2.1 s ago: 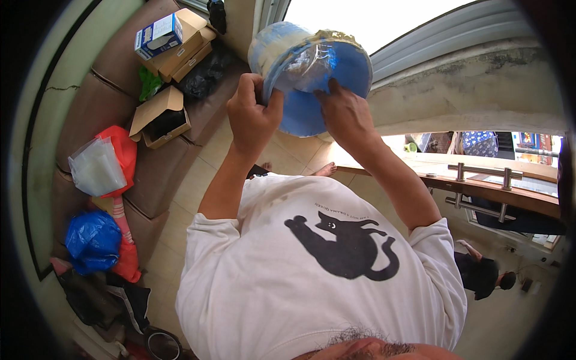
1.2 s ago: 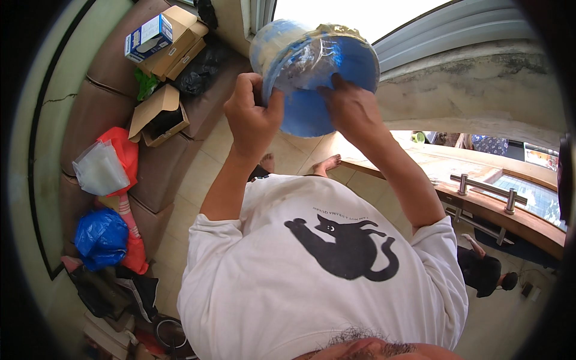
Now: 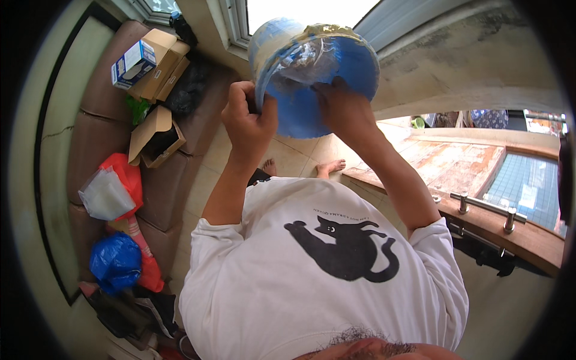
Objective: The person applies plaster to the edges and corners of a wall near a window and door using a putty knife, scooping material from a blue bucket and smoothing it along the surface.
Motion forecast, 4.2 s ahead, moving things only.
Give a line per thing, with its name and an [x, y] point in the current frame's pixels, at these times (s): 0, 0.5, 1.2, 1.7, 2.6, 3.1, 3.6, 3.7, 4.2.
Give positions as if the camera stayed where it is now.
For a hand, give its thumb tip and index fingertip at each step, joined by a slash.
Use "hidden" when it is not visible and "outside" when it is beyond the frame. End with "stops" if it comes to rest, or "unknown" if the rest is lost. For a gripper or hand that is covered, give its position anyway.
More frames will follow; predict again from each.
blue plastic bucket: [313, 76] [316, 82] [313, 76] [311, 89] [308, 101] [316, 101] [300, 100] stops
putty knife: [304, 79] [318, 98] [314, 83] [320, 86] [326, 107] [348, 106] [478, 104] [523, 111] hidden
left hand: [268, 91]/[257, 92] [276, 103]/[266, 107] [280, 97]/[266, 102] [282, 111]/[267, 112] [268, 118]/[258, 119] [272, 120]/[264, 124] [259, 116]/[251, 119] [257, 112]/[249, 115] [264, 109]/[256, 110]
right hand: [328, 102]/[320, 91] [338, 116]/[334, 109] [335, 105]/[328, 101] [334, 109]/[330, 107] [343, 121]/[343, 118] [369, 111]/[361, 113] [484, 135]/[475, 125] [518, 143]/[513, 130] unknown

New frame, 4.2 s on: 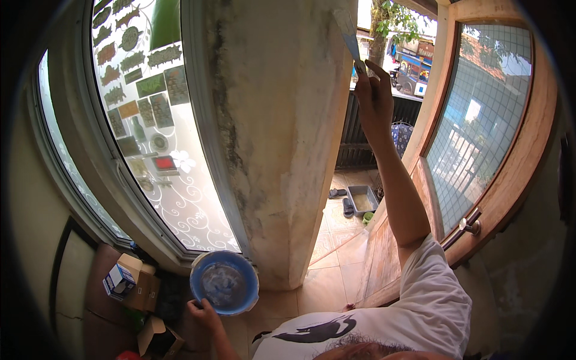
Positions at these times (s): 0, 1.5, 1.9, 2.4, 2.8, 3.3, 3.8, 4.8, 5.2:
putty knife: [354, 50] [346, 93] [367, 62] [349, 54] [350, 60] [362, 64] [348, 104] [344, 59] [344, 103]
right hand: [363, 76]/[363, 65] [355, 117]/[357, 101] [370, 92]/[376, 78] [359, 82]/[358, 67] [360, 87]/[359, 73] [370, 90]/[371, 74] [352, 130]/[354, 112] [347, 91]/[349, 71] [346, 131]/[350, 112]

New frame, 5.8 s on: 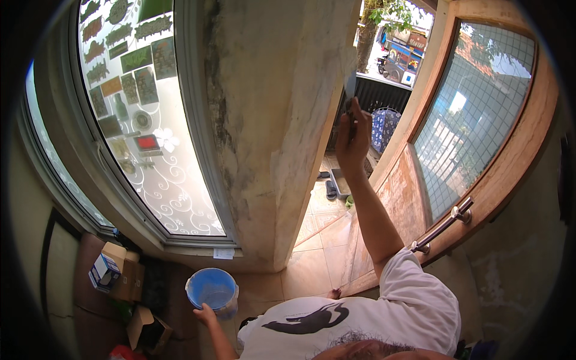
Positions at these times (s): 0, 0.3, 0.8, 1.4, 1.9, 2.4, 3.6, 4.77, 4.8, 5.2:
putty knife: [351, 88] [350, 42] [360, 68] [351, 25] [365, 34] [365, 19] [368, 18] [348, 37] [345, 39] [346, 71]
right hand: [346, 115]/[353, 98] [354, 70]/[359, 55] [362, 91]/[367, 78] [365, 44]/[368, 31] [380, 51]/[381, 39] [379, 27]/[376, 37] [375, 43]/[375, 28] [345, 67]/[351, 52] [342, 69]/[349, 54] [344, 98]/[354, 79]

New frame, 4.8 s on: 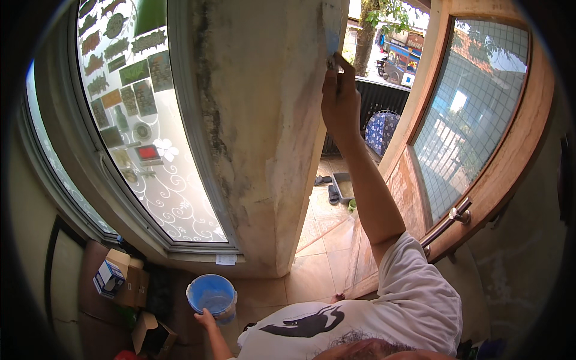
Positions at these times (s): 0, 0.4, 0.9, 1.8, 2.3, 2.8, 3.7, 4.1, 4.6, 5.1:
putty knife: [332, 45] [335, 77] [318, 94] [327, 107] [316, 81] [334, 34] [335, 35] [312, 135] [330, 63] [308, 174]
right hand: [331, 75]/[337, 60] [334, 104]/[342, 84] [320, 124]/[328, 104] [324, 132]/[332, 114] [318, 111]/[325, 92] [332, 70]/[339, 52] [333, 70]/[342, 51] [310, 163]/[317, 143] [325, 98]/[336, 77] [308, 195]/[315, 177]

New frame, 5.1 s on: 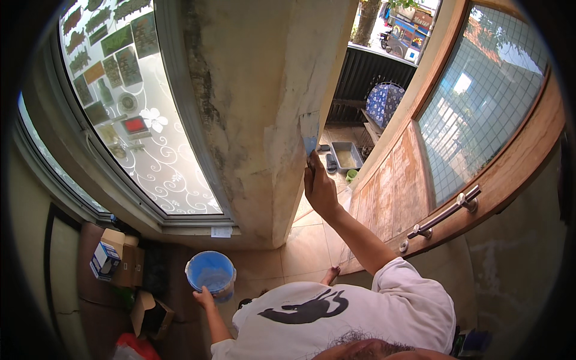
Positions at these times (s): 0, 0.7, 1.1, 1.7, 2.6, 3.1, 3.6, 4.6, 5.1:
blue plastic bucket: [211, 274] [214, 275] [209, 276] [207, 279] [216, 275] [220, 269] [221, 263] [212, 251] [215, 249]
putty knife: [311, 144] [310, 143] [348, 62] [343, 99] [326, 101] [329, 132] [319, 159] [252, 220] [243, 218]
left hand: [202, 285]/[200, 288] [205, 285]/[202, 287] [200, 286]/[198, 288] [199, 290]/[195, 291] [206, 289]/[204, 292] [211, 285]/[208, 288] [210, 280]/[207, 284] [195, 274]/[190, 279] [192, 270]/[189, 273]
right hand: [309, 167]/[317, 148] [314, 163]/[322, 144] [344, 96]/[352, 76] [344, 129]/[341, 110] [339, 126]/[334, 110] [342, 152]/[338, 137] [331, 177]/[329, 166] [268, 221]/[261, 214] [263, 215]/[256, 209]

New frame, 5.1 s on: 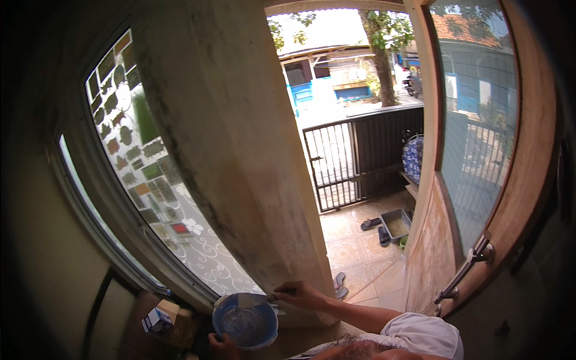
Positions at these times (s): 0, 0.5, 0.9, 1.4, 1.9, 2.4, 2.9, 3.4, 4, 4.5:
blue plastic bucket: [245, 321] [247, 328] [267, 334] [280, 347] outside outside [265, 356] [279, 353] [283, 348] [294, 345]
putty knife: [263, 299] [318, 306] [327, 320] [291, 323] [262, 304] [274, 271] [293, 318] [331, 280] [342, 282] [377, 307]
wooden door with glass panel: [461, 211] [461, 211] [461, 211] [461, 211] [461, 211] [461, 211] [461, 211] [390, 224] [398, 228] [418, 248]
left hand: [222, 334]/[220, 336] [224, 340]/[221, 343] [245, 351]/[243, 353] outside outside outside outside outside outside outside
right hand: [278, 297]/[276, 293] [345, 302]/[339, 301] [354, 314]/[346, 312] [318, 315]/[310, 314] [285, 285]/[279, 287] [293, 247]/[290, 251] [314, 314]/[311, 310] [348, 280]/[353, 263] [358, 283]/[365, 267] [397, 310]/[403, 296]

